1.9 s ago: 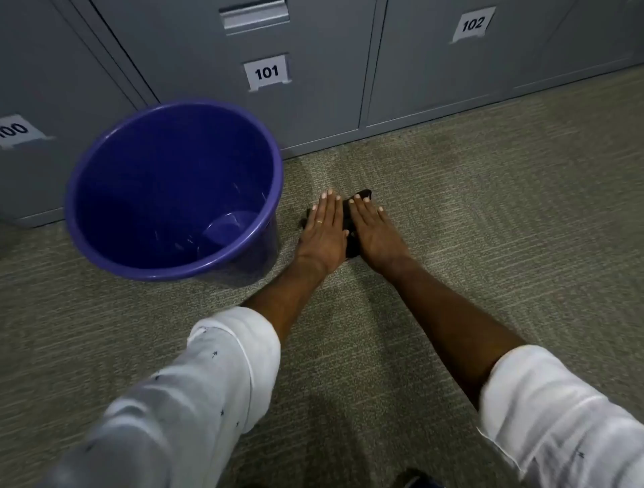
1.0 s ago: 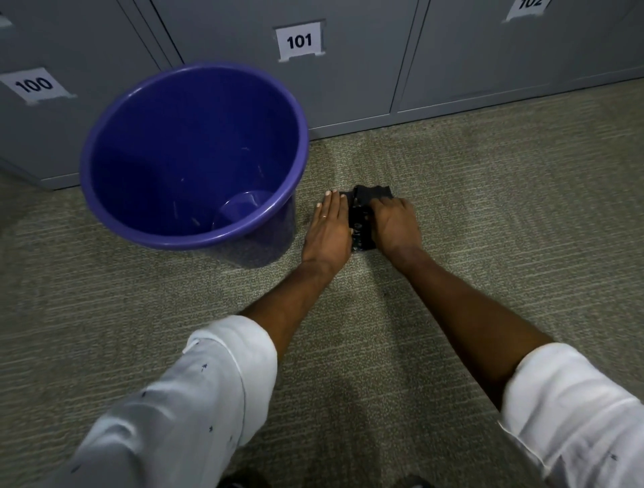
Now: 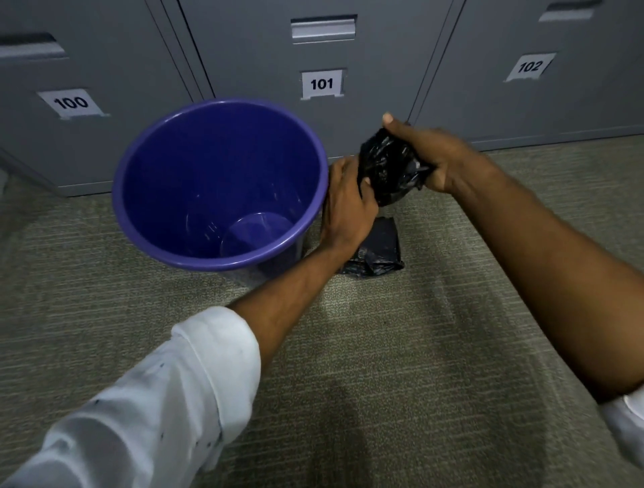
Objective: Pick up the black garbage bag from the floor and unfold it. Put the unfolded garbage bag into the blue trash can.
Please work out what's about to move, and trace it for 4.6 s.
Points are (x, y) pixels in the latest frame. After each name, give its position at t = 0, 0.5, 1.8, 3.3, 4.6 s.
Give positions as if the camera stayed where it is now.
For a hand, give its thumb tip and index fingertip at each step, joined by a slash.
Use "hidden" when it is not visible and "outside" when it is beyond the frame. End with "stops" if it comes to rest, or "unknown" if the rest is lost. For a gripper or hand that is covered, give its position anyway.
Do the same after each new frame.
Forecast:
black garbage bag: (390, 167) (383, 84) (192, 75) (186, 161) (223, 193)
left hand: (364, 179)/(361, 156) (302, 65)/(316, 60) (59, 74)/(74, 65) (88, 130)/(19, 84) (116, 180)/(123, 183)
right hand: (379, 121)/(382, 142) outside/(374, 17) outside (258, 140)/(271, 150) (299, 127)/(314, 120)

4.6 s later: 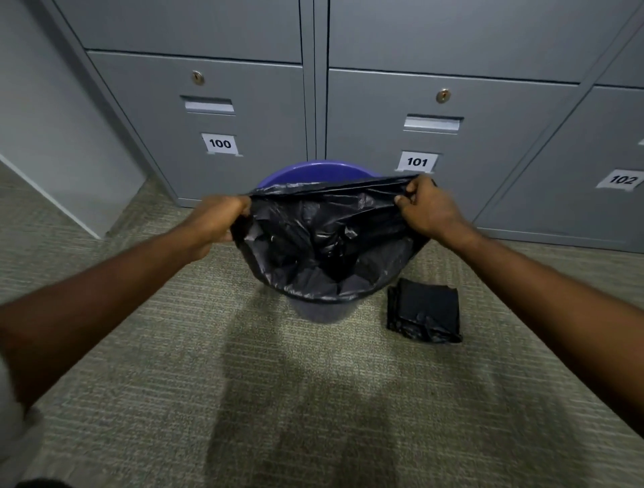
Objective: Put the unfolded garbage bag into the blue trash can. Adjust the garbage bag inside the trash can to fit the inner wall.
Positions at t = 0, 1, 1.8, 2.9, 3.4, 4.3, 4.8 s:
black garbage bag: (327, 238) (330, 237) (333, 247) (321, 238) (335, 259) (332, 253) (323, 239)
blue plastic trash can: (324, 257) (324, 257) (322, 253) (315, 247) (327, 263) (330, 260) (323, 252)
left hand: (251, 211)/(254, 215) (272, 166)/(270, 183) (277, 176)/(277, 187) (273, 198)/(260, 202) (268, 220)/(285, 193) (265, 219)/(280, 201) (253, 220)/(261, 219)
right hand: (399, 197)/(411, 193) (374, 177)/(379, 172) (355, 160)/(358, 180) (402, 201)/(394, 211) (316, 248)/(312, 245) (302, 227)/(298, 245) (276, 251)/(284, 257)

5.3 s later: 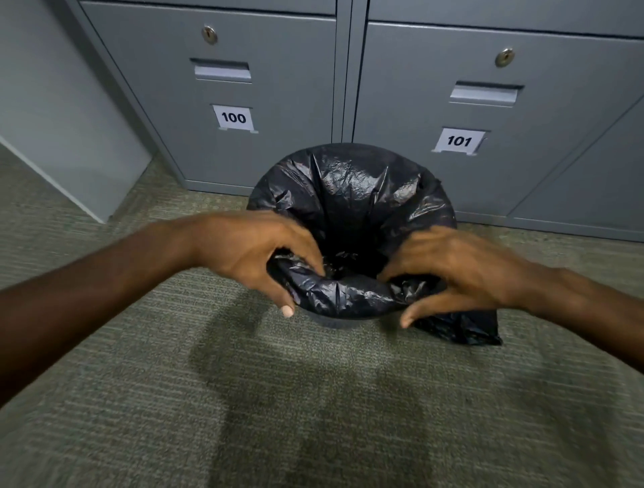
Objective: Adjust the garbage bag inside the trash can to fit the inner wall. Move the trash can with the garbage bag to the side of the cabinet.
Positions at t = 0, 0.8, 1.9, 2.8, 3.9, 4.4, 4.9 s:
black garbage bag: (350, 233) (353, 233) (350, 227) (349, 230) (48, 113) (67, 148) (73, 155)
blue plastic trash can: (348, 246) (348, 246) (350, 242) (348, 243) (68, 144) (81, 167) (87, 174)
left hand: (298, 307)/(327, 268) (283, 191)/(274, 165) (282, 189)/(273, 157) (242, 208)/(251, 205) outside outside outside
right hand: (399, 309)/(382, 272) (424, 255)/(418, 227) (315, 267)/(317, 204) (438, 238)/(441, 234) (152, 114)/(164, 110) (146, 155)/(154, 147) (135, 140)/(165, 144)

